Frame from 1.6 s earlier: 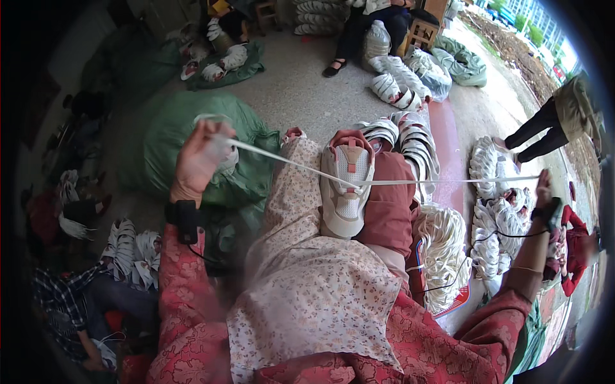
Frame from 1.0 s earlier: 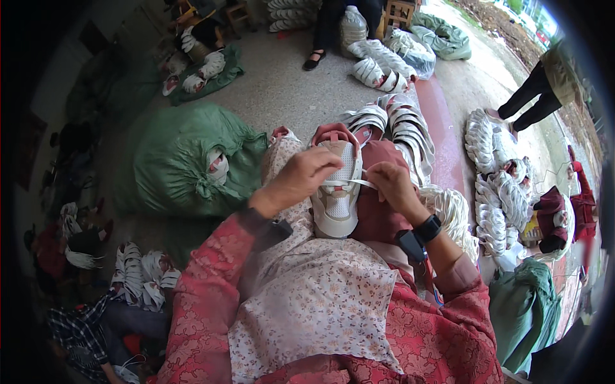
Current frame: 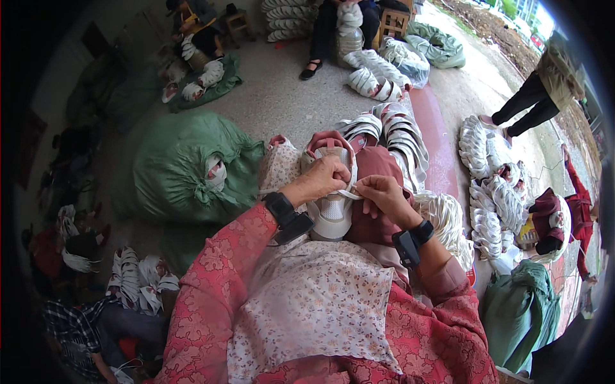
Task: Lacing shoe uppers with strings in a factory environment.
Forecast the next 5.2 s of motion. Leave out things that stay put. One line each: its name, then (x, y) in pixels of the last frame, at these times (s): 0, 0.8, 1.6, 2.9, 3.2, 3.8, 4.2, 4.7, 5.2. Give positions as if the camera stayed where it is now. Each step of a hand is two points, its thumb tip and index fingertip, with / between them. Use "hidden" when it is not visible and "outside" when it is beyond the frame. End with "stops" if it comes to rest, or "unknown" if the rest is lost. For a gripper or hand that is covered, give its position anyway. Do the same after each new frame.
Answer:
white flat shoelace: (346, 193) (362, 191) (325, 186) (329, 185) (325, 188) (315, 188) (307, 197) (314, 198) (315, 200)
left hand: (343, 188)/(346, 183) (346, 186)/(346, 182) (193, 152)/(190, 147) (241, 166)/(247, 164) (155, 180)/(160, 175) (126, 181)/(130, 172) (232, 169)/(238, 172) (310, 189)/(308, 190) (315, 186)/(309, 191)
right hand: (360, 185)/(358, 189) (351, 165)/(347, 147) (358, 165)/(353, 150) (443, 143)/(438, 155) (503, 200)/(497, 208) (341, 192)/(339, 185) (326, 198)/(326, 191) (327, 201)/(324, 195) (328, 201)/(324, 196)

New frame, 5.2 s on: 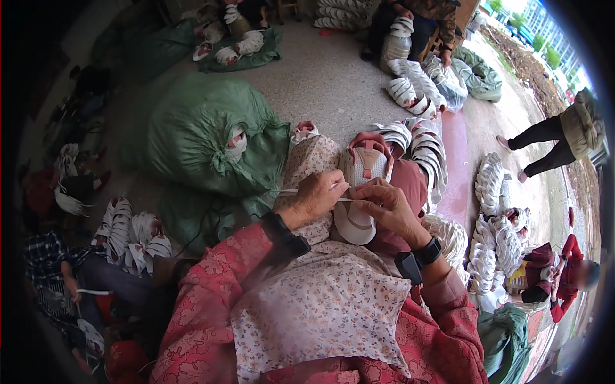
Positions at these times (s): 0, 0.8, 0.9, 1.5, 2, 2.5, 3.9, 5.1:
white flat shoelace: (345, 200) (359, 196) (370, 194) (352, 197) (379, 193) (378, 192) (365, 185) (375, 193)
left hand: (347, 185)/(339, 188) (352, 182)/(353, 167) (349, 183)/(357, 164) (343, 191)/(345, 174) (359, 202)/(356, 189) (351, 202)/(348, 194) (212, 116)/(225, 123) (379, 184)/(380, 180)
right hand: (359, 205)/(356, 198) (372, 192)/(368, 188) (374, 176)/(370, 174) (357, 187)/(354, 182) (430, 140)/(427, 142) (473, 143)/(471, 143) (519, 194)/(517, 188) (399, 189)/(398, 200)

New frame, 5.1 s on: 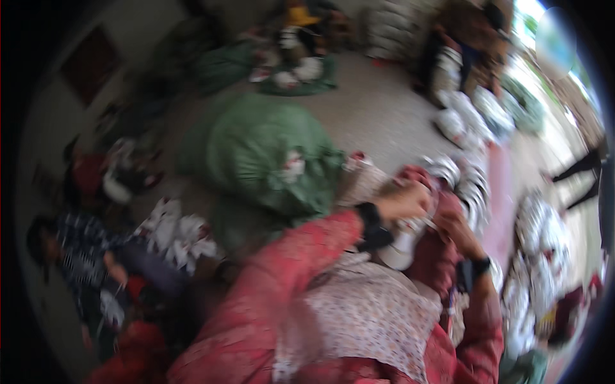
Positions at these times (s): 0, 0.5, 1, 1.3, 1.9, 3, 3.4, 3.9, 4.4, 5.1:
white flat shoelace: (415, 223) (423, 220) (424, 219) (429, 220) (425, 222) (396, 212) (403, 211) (408, 213) (406, 216) (401, 217)
left hand: (420, 214)/(421, 211) (422, 211)/(426, 211) (424, 210)/(428, 210) (426, 211)/(426, 207) (418, 207)/(419, 200) (394, 230)/(397, 225) (399, 220)/(400, 203) (260, 154)/(268, 152) (221, 147)/(229, 140) (388, 206)/(385, 209)
right hand: (438, 220)/(436, 231) (437, 218)/(435, 218) (438, 215)/(438, 216) (439, 197)/(439, 183) (440, 202)/(434, 190) (417, 210)/(418, 204) (414, 194)/(416, 191) (536, 226)/(535, 217) (481, 237)/(480, 232) (407, 203)/(407, 200)

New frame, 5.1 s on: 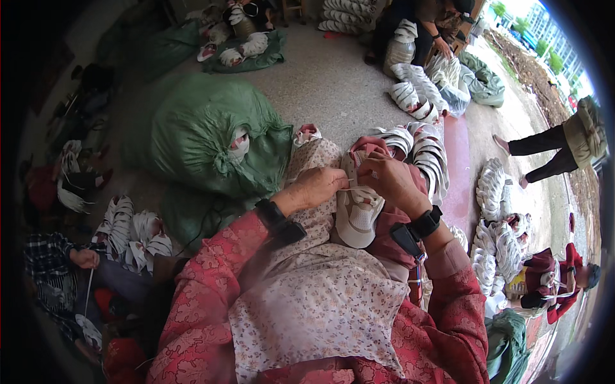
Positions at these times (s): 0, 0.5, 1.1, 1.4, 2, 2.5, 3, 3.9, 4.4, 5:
white and pink shoe upper: (360, 195) (361, 196) (360, 198) (362, 197) (365, 194) (364, 193) (365, 180) (364, 193) stops
white flat shoelace: (359, 193) (360, 193) (358, 194) (362, 194) (378, 191) (371, 187) (376, 184) (376, 183) (376, 182) (371, 183)
left hand: (345, 182)/(341, 185) (349, 181)/(343, 178) (344, 187)/(348, 171) (350, 190)/(349, 180) (354, 196)/(351, 188) (359, 207)/(369, 189) (397, 228)/(399, 223) (360, 195)/(359, 189) (352, 194)/(358, 185) (348, 185)/(361, 169)
right hand: (365, 178)/(365, 175) (362, 184)/(361, 176) (363, 185)/(362, 179) (374, 171)/(373, 170) (419, 144)/(414, 145) (529, 186)/(529, 188) (538, 170)/(534, 152) (490, 159)/(482, 150) (502, 150)/(495, 139) (514, 166)/(512, 163)

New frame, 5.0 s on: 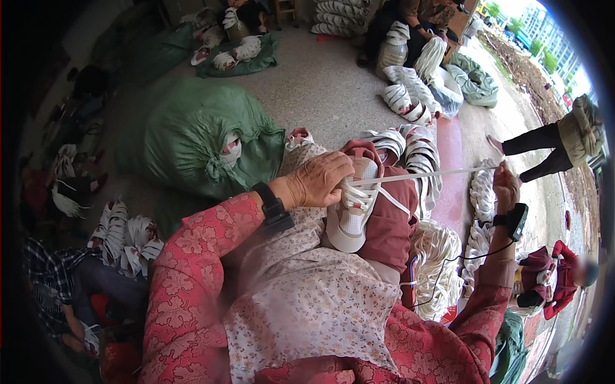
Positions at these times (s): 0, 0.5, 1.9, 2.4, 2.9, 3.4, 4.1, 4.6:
white flat shoelace: (363, 186) (389, 180) (363, 205) (364, 193) (361, 192) (361, 196) stops
left hand: (339, 189)/(352, 173) (382, 205)/(391, 194) (358, 195)/(365, 191) (227, 115)/(249, 110) (150, 140)/(163, 127) (353, 182)/(357, 180) (347, 174)/(348, 173) (354, 182)/(351, 182)
right hand: (509, 167)/(508, 163) (539, 145)/(536, 136) (416, 194)/(407, 181) (419, 171)/(410, 170) (496, 227)/(493, 223) (390, 189)/(388, 182) (370, 187)/(370, 183) (369, 187)/(367, 185)

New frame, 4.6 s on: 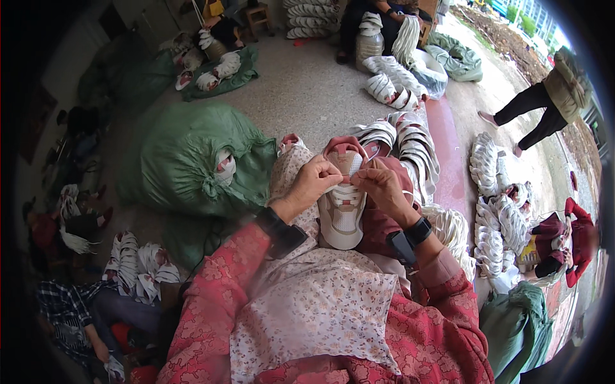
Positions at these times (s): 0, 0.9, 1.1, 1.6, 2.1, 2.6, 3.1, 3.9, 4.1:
left hand: (340, 179)/(338, 179) (336, 177)/(333, 171) (334, 177)/(331, 170) (333, 173)/(333, 167) (334, 177)/(332, 172) (338, 178)/(336, 171) (321, 188)/(319, 183) (227, 142)/(222, 139) (166, 148)/(161, 148)
right hand: (355, 181)/(354, 180) (361, 179)/(361, 172) (363, 182)/(362, 175) (361, 179)/(359, 174) (352, 179)/(352, 176) (358, 181)/(351, 172) (360, 177)/(360, 175) (481, 134)/(476, 128) (510, 161)/(509, 161)

